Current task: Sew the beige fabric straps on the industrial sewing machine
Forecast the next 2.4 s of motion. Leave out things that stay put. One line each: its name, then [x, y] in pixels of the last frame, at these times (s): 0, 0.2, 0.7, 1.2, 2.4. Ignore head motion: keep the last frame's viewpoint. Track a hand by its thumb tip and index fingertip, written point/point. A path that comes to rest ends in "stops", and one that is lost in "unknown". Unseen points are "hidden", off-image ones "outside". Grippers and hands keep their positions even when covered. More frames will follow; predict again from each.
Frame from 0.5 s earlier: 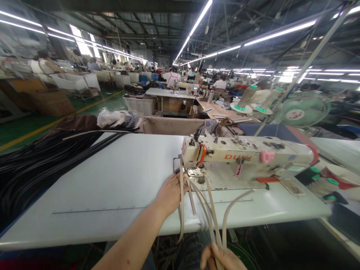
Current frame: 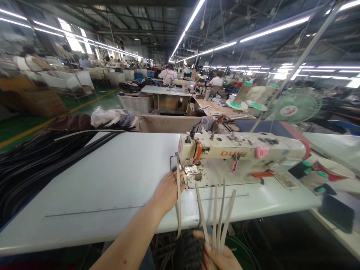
bunch of beige fabric straps: [217, 229] [216, 227] [207, 218] [203, 211] [205, 227]
right hand: [205, 238]/[194, 229] [206, 232]/[195, 224] [197, 219]/[193, 210] [192, 209]/[188, 203] [196, 228]/[189, 230]

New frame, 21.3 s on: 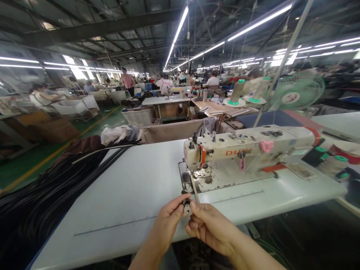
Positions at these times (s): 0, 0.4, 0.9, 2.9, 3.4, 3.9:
silver thread bobbin: [187, 210] [190, 208] [186, 205] hidden hidden [205, 227]
right hand: [192, 200]/[190, 216] [194, 198]/[191, 213] [199, 199]/[203, 213] [245, 136]/[234, 133] [264, 142]/[257, 142] [282, 141]/[280, 145]

